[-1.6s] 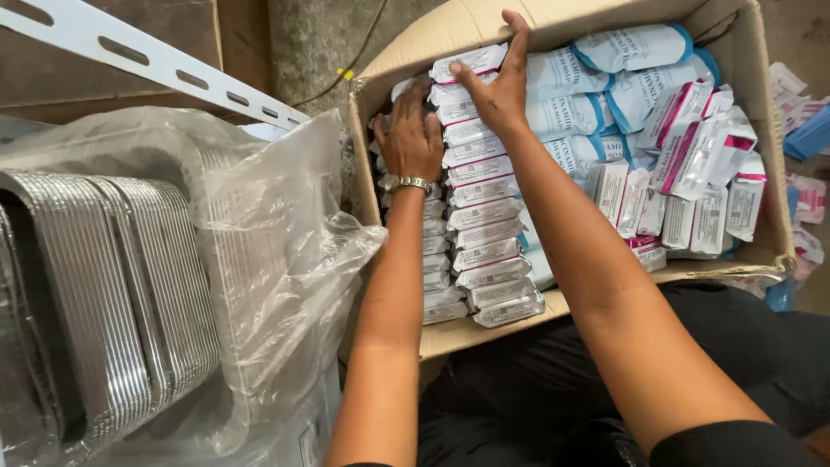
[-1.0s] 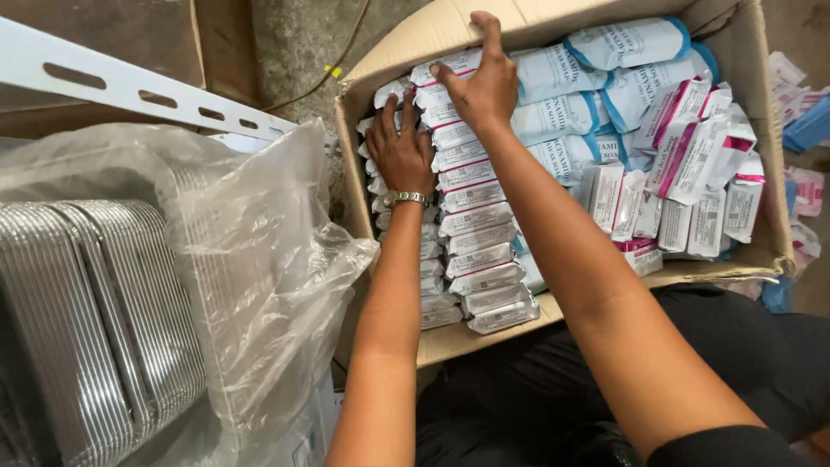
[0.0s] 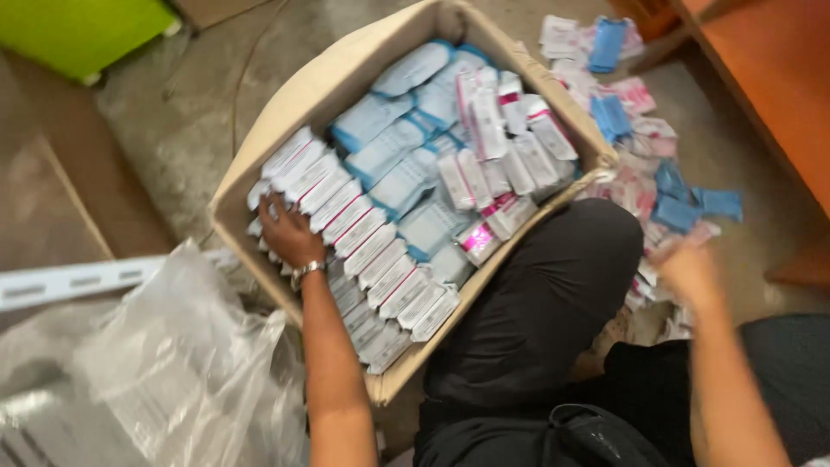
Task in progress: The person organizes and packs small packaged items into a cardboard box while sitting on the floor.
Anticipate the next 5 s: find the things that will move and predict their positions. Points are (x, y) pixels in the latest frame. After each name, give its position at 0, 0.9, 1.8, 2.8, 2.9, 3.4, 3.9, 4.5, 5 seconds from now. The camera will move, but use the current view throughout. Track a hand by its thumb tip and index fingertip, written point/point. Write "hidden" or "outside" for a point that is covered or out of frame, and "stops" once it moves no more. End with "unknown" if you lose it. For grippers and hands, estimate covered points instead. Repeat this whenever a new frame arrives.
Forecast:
white and pink soap packet: (455, 182) (455, 182) (462, 162) (393, 333) (397, 337) (401, 358) (406, 355) (415, 344) (410, 312)
left hand: (298, 210)/(275, 190) (311, 204)/(265, 191) (464, 160)/(448, 142) (399, 344)/(367, 333) (405, 347)/(375, 338) (407, 364)/(389, 355) (408, 365)/(395, 348) (442, 348)/(406, 343) (430, 313)/(406, 306)
right hand: (643, 261)/(652, 263) (572, 356)/(573, 351) (681, 188)/(681, 185) (419, 353)/(390, 326) (422, 353)/(396, 328) (429, 353)/(403, 343) (424, 347)/(412, 341) (434, 343)/(430, 338) (449, 323)/(436, 310)

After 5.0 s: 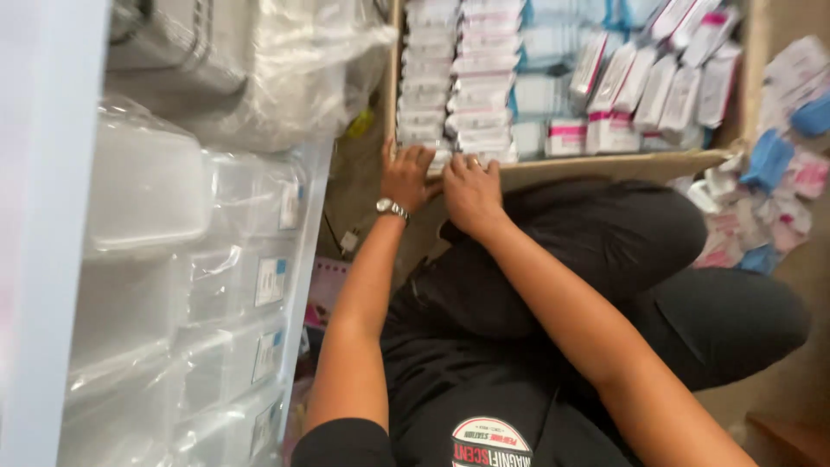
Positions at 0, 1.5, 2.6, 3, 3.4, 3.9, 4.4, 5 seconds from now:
white and pink soap packet: (431, 161) (405, 165) stops
white and pink soap packet: (589, 65) (529, 59) (402, 121) (399, 127) (402, 143) (404, 149) (408, 148) hidden
white and pink soap packet: (565, 137) (565, 137) (565, 137) (565, 137) (565, 137) (565, 137) (565, 137) (548, 146)
left hand: (444, 176)/(431, 153) (436, 193)/(413, 171) (438, 198)/(418, 170) (438, 197)/(419, 168) (423, 198)/(413, 172) (394, 162)/(400, 147) (407, 168)/(406, 150) (416, 170)/(418, 145)
right hand: (453, 187)/(451, 171) (547, 83)/(543, 59) (421, 151)/(430, 126) (419, 157)/(418, 124) (418, 163)/(406, 140) (418, 170)/(411, 145) (429, 172)/(422, 158) (489, 140)/(484, 129)

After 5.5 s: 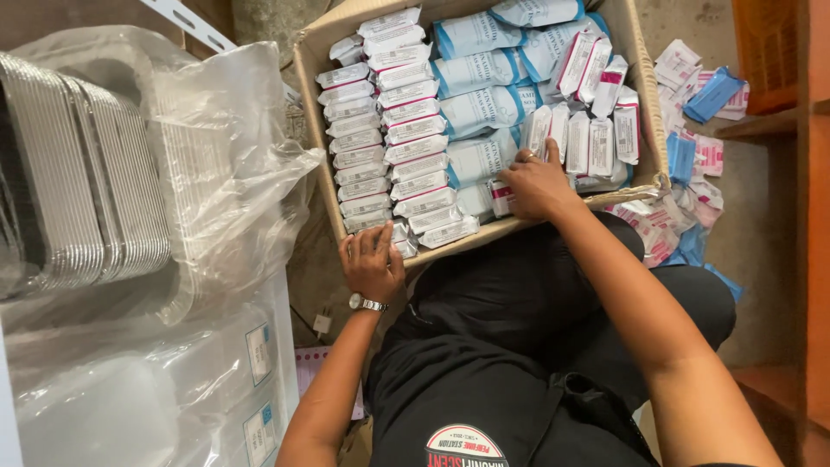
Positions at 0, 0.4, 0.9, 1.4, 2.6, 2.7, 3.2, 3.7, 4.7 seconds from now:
white and pink soap packet: (503, 197) (501, 198) (502, 199) (503, 198) (453, 172) (434, 176) (374, 195) (375, 204) (378, 208)
left hand: (392, 246)/(390, 222) (390, 246)/(390, 221) (389, 246)/(388, 221) (447, 211)/(448, 187) (436, 185)/(441, 159) (416, 188)/(422, 163) (356, 202)/(368, 185) (358, 215)/(362, 192) (359, 224)/(363, 204)
right hand: (516, 206)/(503, 176) (515, 210)/(509, 184) (515, 212)/(499, 182) (518, 205)/(501, 180) (470, 189)/(464, 159) (451, 194)/(443, 164) (392, 215)/(386, 185) (397, 216)/(394, 199) (406, 226)/(393, 214)

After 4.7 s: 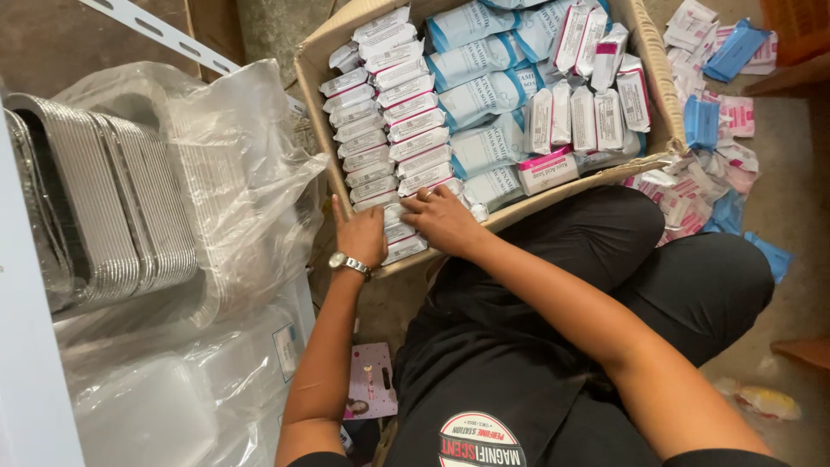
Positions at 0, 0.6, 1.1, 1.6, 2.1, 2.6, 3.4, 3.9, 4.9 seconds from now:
white and pink soap packet: (541, 121) (541, 121) (541, 121) (543, 115) (527, 130) (505, 144) (390, 173) (387, 188) (388, 199)
left hand: (376, 232)/(378, 213) (418, 203)/(425, 175) (539, 151)/(535, 117) (558, 144)/(528, 90) (521, 132)/(519, 107) (487, 126)/(493, 124) (390, 182)/(387, 156) (373, 199)/(373, 181) (368, 214)/(380, 198)
right hand: (420, 229)/(407, 220) (463, 197)/(443, 188) (561, 149)/(582, 95) (572, 153)/(586, 96) (559, 151)/(584, 97) (535, 145)/(530, 114) (403, 196)/(401, 165) (405, 203)/(403, 185) (410, 204)/(396, 194)

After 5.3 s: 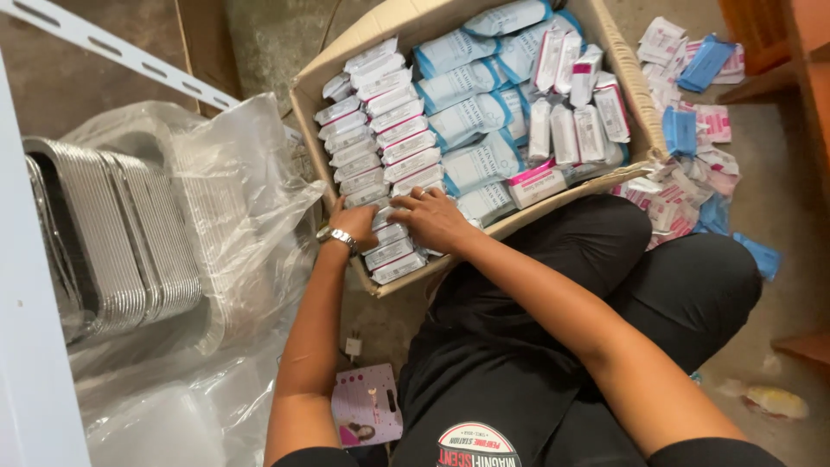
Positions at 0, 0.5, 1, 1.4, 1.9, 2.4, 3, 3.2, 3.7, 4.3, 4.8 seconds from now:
white and pink soap packet: (536, 184) (536, 179) (537, 175) (536, 175) (537, 175) (526, 172) (489, 151) (456, 154) (381, 171) (373, 189) (378, 196)
left hand: (370, 235)/(376, 213) (466, 176)/(467, 151) (525, 173)/(521, 159) (539, 181)/(521, 175) (532, 187)/(518, 170) (522, 185)/(514, 165) (479, 164)/(473, 140) (444, 166)/(444, 142) (371, 182)/(373, 161) (354, 195)/(361, 178) (361, 214)/(364, 208)
right hand: (409, 227)/(390, 219) (499, 164)/(490, 144) (569, 155)/(554, 126) (567, 158)/(550, 135) (567, 160)/(548, 140) (558, 162)/(547, 141) (504, 165)/(501, 139) (470, 170)/(464, 145) (393, 189)/(387, 164) (389, 197)/(379, 175) (398, 202)/(376, 193)

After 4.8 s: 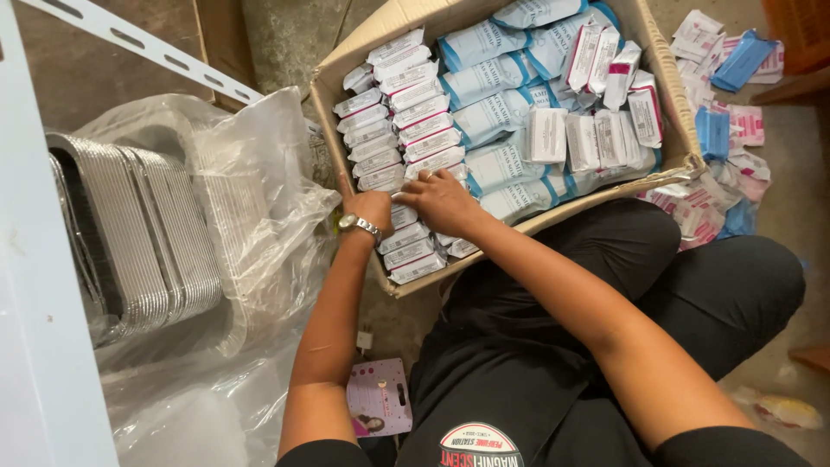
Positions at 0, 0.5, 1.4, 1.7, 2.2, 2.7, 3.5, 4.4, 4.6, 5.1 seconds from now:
white and pink soap packet: (547, 135) (547, 135) (552, 130) (536, 136) (523, 143) (528, 141) (510, 157) (388, 154) (387, 163) (387, 178)
left hand: (378, 218)/(380, 212) (389, 212)/(384, 187) (546, 151)/(565, 101) (544, 160)/(547, 105) (546, 164)/(529, 117) (531, 116)/(561, 134) (505, 126)/(497, 134) (374, 162)/(374, 136) (372, 173)/(374, 151) (369, 190)/(369, 177)
right hand: (417, 209)/(395, 199) (427, 211)/(398, 198) (581, 167)/(582, 134) (575, 160)/(577, 128) (569, 150)/(575, 126) (574, 140)/(568, 125) (551, 147)/(544, 134) (407, 172)/(402, 144) (404, 177)/(398, 152) (405, 187)/(396, 173)

